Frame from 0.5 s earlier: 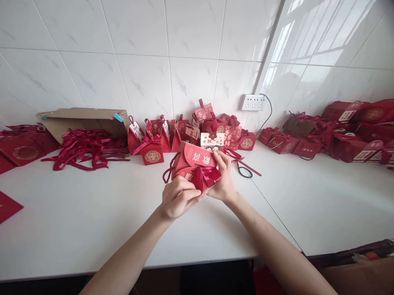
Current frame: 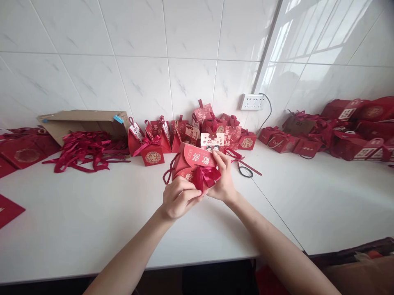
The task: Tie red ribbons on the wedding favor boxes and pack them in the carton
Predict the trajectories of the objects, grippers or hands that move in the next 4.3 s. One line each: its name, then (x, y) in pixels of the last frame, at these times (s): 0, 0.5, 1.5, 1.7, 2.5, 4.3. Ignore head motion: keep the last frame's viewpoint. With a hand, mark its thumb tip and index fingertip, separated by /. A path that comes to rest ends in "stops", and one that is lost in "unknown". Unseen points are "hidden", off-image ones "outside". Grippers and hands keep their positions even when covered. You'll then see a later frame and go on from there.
red favor box with cord handles and bow: (195, 167) (239, 192) hidden hidden hidden outside
left hand: (204, 189)/(201, 193) (259, 240)/(263, 247) unknown
right hand: (193, 184)/(215, 152) (235, 218)/(287, 169) unknown

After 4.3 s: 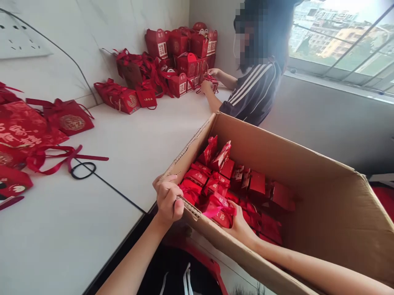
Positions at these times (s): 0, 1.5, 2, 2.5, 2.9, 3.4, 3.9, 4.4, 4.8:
red favor box with round gold emblem: hidden outside (38, 290) outside outside outside outside outside outside

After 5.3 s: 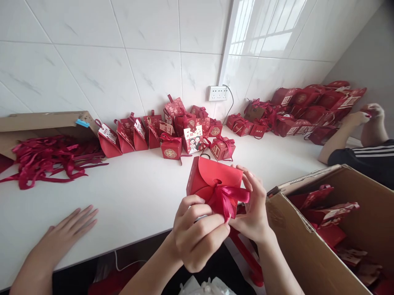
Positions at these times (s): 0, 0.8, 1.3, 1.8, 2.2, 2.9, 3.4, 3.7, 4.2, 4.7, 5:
red favor box with round gold emblem: (215, 188) outside (278, 204) (201, 190) (201, 190) (203, 192) (201, 195) (197, 196) (196, 200) (197, 202) (199, 199)
red satin ribbon: (225, 197) (281, 183) (309, 176) (199, 184) (201, 186) (203, 180) (200, 180) (199, 181) (193, 191) (204, 213) (170, 194)
left hand: (222, 222)/(229, 229) (310, 241)/(319, 225) (277, 206)/(263, 170) (194, 203)/(182, 181) (201, 201)/(191, 172) (195, 186)/(199, 182) (197, 185)/(199, 186) (181, 177)/(183, 174) (195, 193)/(195, 194) (197, 195)/(194, 196) (193, 195)/(195, 192)
right hand: (218, 206)/(249, 172) outside/(377, 236) (306, 201)/(277, 197) (212, 199)/(210, 178) (213, 193)/(221, 204) (219, 175)/(216, 179) (206, 184)/(199, 187) (201, 186)/(199, 190) (200, 188)/(198, 194) (202, 193)/(202, 197) (202, 191)/(202, 197)

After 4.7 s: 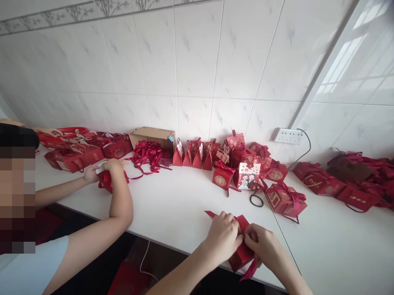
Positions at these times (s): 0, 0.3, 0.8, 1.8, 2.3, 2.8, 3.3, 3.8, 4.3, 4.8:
red favor box with round gold emblem: (240, 244) (243, 242) (240, 241) (244, 238) (247, 238) (246, 238) (249, 236) (247, 239) (249, 241) (248, 236)
red satin ribbon: (246, 264) (214, 217) (254, 267) (250, 227) (250, 227) (252, 225) (259, 258) (253, 245) (253, 244) (283, 242)
left hand: (242, 236)/(238, 234) (237, 234)/(239, 232) (235, 229)/(242, 233) (239, 225)/(243, 231) (247, 229)/(249, 233) (247, 226)/(248, 231) (249, 228)/(249, 231) (249, 228)/(248, 231) (250, 233)/(250, 234) (245, 228)/(243, 227)
right hand: (248, 237)/(247, 242) (248, 234)/(248, 242) (250, 234)/(248, 238) (257, 237)/(253, 237) (256, 234)/(253, 232) (258, 235)/(255, 234) (274, 228)/(267, 240) (256, 232)/(256, 235) (260, 240)/(259, 239) (364, 263)/(367, 283)

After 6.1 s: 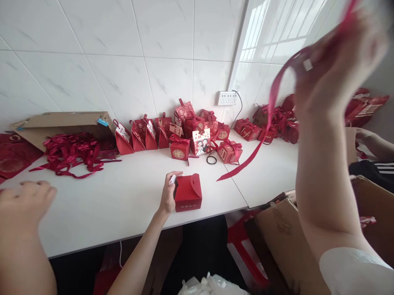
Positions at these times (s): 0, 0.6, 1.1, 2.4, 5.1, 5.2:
red favor box with round gold emblem: (188, 193) (189, 194) (189, 195) (193, 203) (188, 203) (184, 198)
red satin ribbon: (271, 115) (215, 189) stops
left hand: (173, 181)/(180, 175) (173, 194)/(176, 181) (169, 189)/(173, 181) (185, 182)/(174, 193) (177, 207)/(178, 181) (171, 202)/(174, 181)
right hand: (333, 21)/(309, 63) (208, 186)/(206, 174) (205, 193)/(200, 200) (206, 210)/(203, 191) unknown

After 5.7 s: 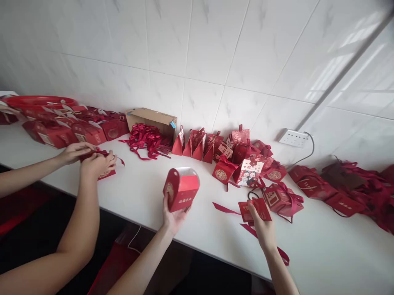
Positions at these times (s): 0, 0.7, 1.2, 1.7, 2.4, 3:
red favor box with round gold emblem: (182, 189) (206, 216) (242, 269) (224, 234) (205, 213) (206, 208)
bright red snack packet: (254, 211) (218, 189) stops
small dark red candy packet: hidden hidden hidden hidden (254, 201) (233, 193)
left hand: (170, 192)/(180, 190) (193, 214)/(201, 200) (234, 268)/(235, 225) (218, 215)/(223, 210) (193, 205)/(196, 203) (197, 207)/(195, 197)
right hand: (249, 203)/(250, 204) (230, 220)/(225, 215) unknown

